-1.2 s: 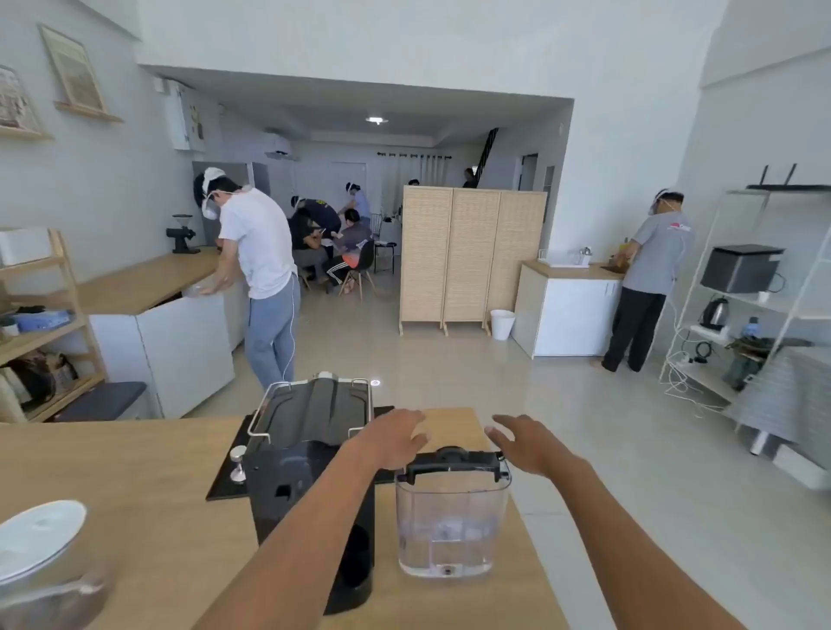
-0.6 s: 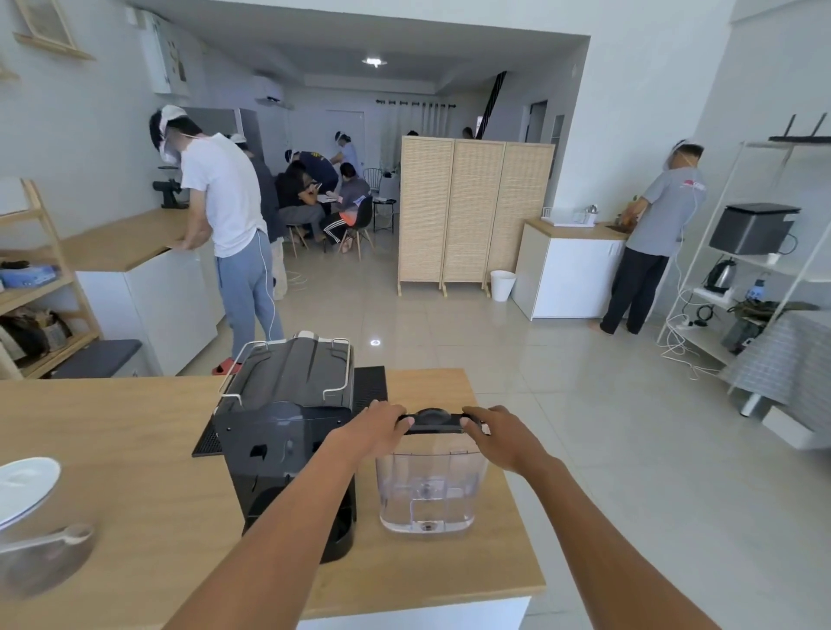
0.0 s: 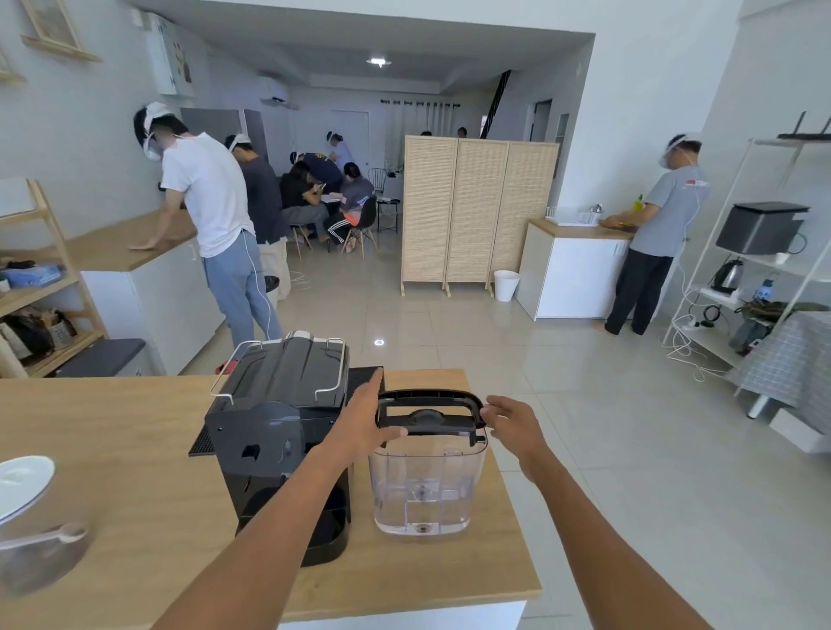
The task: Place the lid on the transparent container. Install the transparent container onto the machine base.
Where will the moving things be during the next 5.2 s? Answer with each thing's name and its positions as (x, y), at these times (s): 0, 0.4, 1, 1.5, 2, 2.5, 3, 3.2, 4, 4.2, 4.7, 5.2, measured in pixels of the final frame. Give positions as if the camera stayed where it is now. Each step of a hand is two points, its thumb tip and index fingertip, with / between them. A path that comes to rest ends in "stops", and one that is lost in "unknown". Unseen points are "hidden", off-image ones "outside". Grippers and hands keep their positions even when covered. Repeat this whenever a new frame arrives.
clear water tank with black hinged lid: (426, 473) (426, 473) (423, 475) (428, 477) (425, 476) (428, 473) (425, 467) (425, 467) (419, 471) (391, 474) (285, 476) (240, 474)
left hand: (406, 432)/(381, 370) (402, 432)/(389, 383) (395, 411)/(397, 407) (391, 446)/(394, 428) (391, 454)/(387, 413) (400, 455)/(380, 415) (409, 471)/(380, 411) (409, 471)/(382, 410) (397, 477)/(363, 408) (366, 480)/(330, 410) (266, 482)/(225, 406) (225, 474)/(193, 406)
right hand: (485, 409)/(488, 401) (477, 397)/(474, 395) (472, 414)/(471, 407) (470, 458)/(469, 435) (469, 452)/(473, 426) (454, 482)/(485, 417) (450, 486)/(479, 412) (452, 486)/(477, 412) (454, 493)/(479, 407) (429, 495)/(457, 403) (330, 486)/(368, 395) (294, 481)/(329, 398)

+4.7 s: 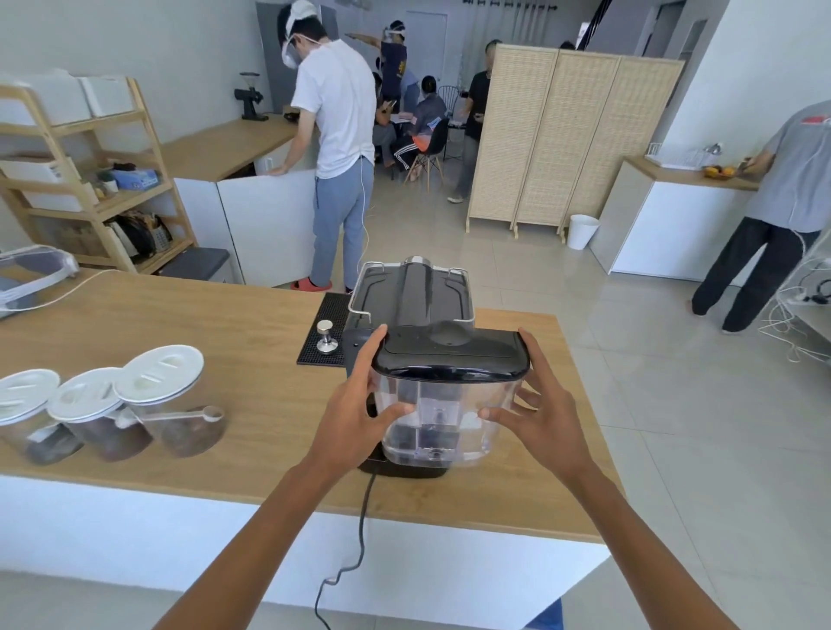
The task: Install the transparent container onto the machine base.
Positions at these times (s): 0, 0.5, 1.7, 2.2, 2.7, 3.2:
clear water tank with black hinged lid: (444, 400) (400, 392) (400, 396) stops
left hand: (412, 402)/(379, 324) (376, 388)/(342, 320) (374, 389)/(337, 328) (377, 393)/(341, 332) (378, 396)/(340, 334) (373, 400)/(335, 334)
right hand: (479, 416)/(518, 333) (434, 405)/(474, 330) (434, 402)/(475, 339) (432, 400)/(475, 338) stops

